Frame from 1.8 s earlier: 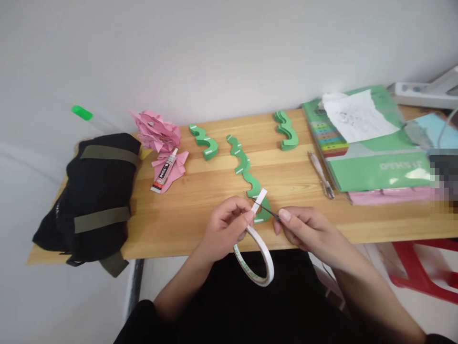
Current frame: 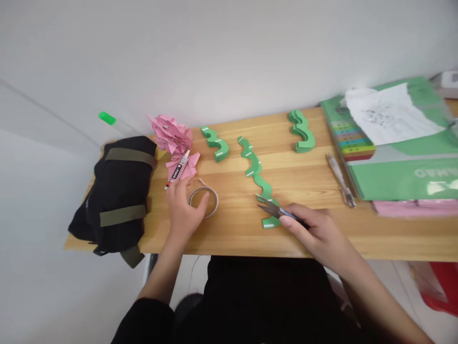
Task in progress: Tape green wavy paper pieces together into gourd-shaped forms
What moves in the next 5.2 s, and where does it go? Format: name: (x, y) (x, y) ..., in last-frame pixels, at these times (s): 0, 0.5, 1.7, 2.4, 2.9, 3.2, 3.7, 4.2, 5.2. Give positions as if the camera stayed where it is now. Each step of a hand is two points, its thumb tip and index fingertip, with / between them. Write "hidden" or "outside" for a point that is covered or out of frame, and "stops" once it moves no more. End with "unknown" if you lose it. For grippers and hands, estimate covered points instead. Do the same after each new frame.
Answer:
blue-handled thread snips: (281, 212) (287, 237) (284, 212) (281, 204) (284, 208) (286, 219) (288, 212) (292, 187) (273, 181)
small white tape strip: hidden (264, 220) (271, 195) (271, 193) (250, 182) (267, 182) (252, 172) (250, 173) (246, 172)
small white tape strip: hidden hidden (274, 193) (274, 194) (273, 198) (268, 208) (262, 195) (272, 193) hidden
left hand: (207, 193)/(199, 181) (254, 214)/(255, 220) (273, 199)/(270, 202) (275, 198)/(270, 200) (251, 186)/(249, 186) (265, 200)/(267, 184) (257, 194)/(252, 174) (255, 197)/(251, 176) (252, 195)/(249, 168)
right hand: (278, 217)/(278, 226) (286, 244)/(290, 235) (290, 209)/(281, 232) (287, 202)/(290, 230) (284, 212)/(282, 225) (280, 225)/(283, 221) (278, 217)/(286, 217) (276, 191)/(279, 198) (267, 187)/(270, 194)

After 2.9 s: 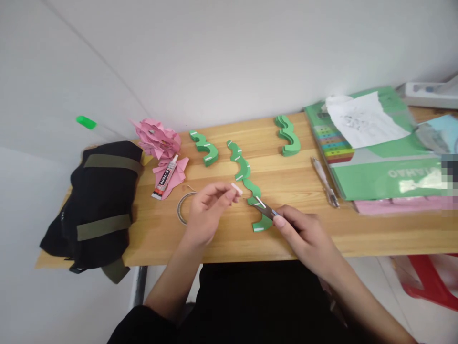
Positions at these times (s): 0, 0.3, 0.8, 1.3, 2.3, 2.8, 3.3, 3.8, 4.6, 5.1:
blue-handled thread snips: (270, 212) (273, 225) (277, 216) (278, 191) (256, 182) (255, 183) (264, 178) (282, 187) (292, 180) (292, 180)
green wavy paper piece: (258, 204) (258, 204) (258, 204) (258, 204) (258, 204) (258, 204) (258, 204) (258, 204) (265, 215) hidden
small white tape strip: (237, 188) (254, 187) (239, 177) (238, 178) (235, 176) (243, 181) (245, 183) (241, 182) (252, 174) (231, 63)
small white tape strip: (260, 202) (256, 212) (250, 200) (260, 197) hidden hidden (262, 211) (262, 211) hidden hidden
left hand: (237, 192)/(236, 192) (252, 205)/(254, 189) (245, 200)/(239, 179) (244, 201)/(239, 181) (241, 200)/(237, 173) (243, 202)/(244, 179) (243, 205)/(248, 180) (243, 201)/(242, 183) (244, 197)/(252, 176) (257, 119)/(236, 78)
right hand: (270, 216)/(271, 229) (268, 229)/(272, 224) (266, 221)/(275, 220) (263, 195)/(267, 202) (256, 191)/(259, 198) (257, 192)/(258, 197) (263, 188)/(272, 193) (282, 193)/(282, 193) (260, 203)/(260, 201) (277, 151)/(275, 138)

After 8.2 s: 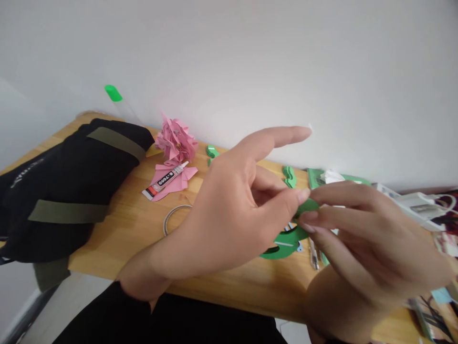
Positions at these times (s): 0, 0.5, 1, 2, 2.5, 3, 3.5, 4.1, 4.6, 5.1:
green wavy paper piece: (293, 230) (322, 260) (338, 220) (319, 208) (306, 213) (305, 225) (319, 233) (320, 224) (313, 217) (327, 206)
small white tape strip: hidden (316, 125) (303, 108) (299, 110) (289, 102) (293, 107) (294, 109) (300, 116) (280, 111) (301, 125)
small white tape strip: (284, 244) (314, 280) (332, 238) hidden hidden (294, 243) (314, 246) (320, 236) (310, 229) (320, 208)
right hand: (315, 215)/(302, 223) (335, 218)/(353, 235) unknown

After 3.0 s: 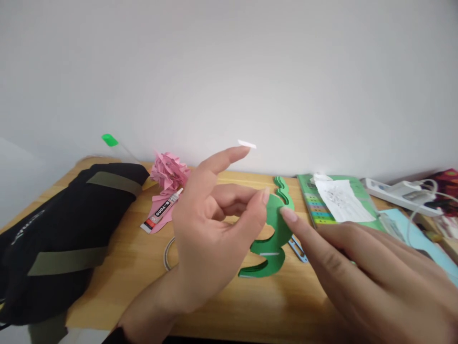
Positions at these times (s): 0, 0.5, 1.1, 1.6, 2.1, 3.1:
green wavy paper piece: (276, 236) (286, 241) (292, 233) (289, 227) (301, 214) (297, 220)
small white tape strip: (247, 144) (249, 145) (257, 147) (244, 142) (265, 149) (269, 151)
small white tape strip: (269, 254) (284, 254) (293, 243) (289, 238) (296, 217) hidden
left hand: (267, 190)/(249, 146) (267, 191)/(249, 151) (274, 187)/(259, 152) (268, 176)/(246, 145) (286, 204)/(267, 151) (286, 208)/(272, 153)

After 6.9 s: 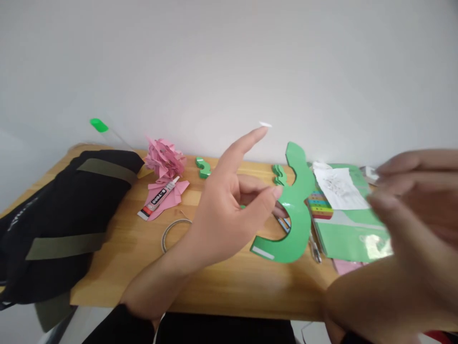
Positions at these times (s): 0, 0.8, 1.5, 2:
green wavy paper piece: (296, 203) (289, 196) (301, 171) (288, 198)
small white tape strip: (266, 124) (260, 125) (255, 122) hidden
left hand: (283, 189)/(266, 127) (275, 180)/(254, 130) (283, 173)/(252, 127) unknown
right hand: (360, 181)/(370, 187) (367, 171)/(374, 178) (301, 187)/(315, 161) (298, 202)/(299, 191)

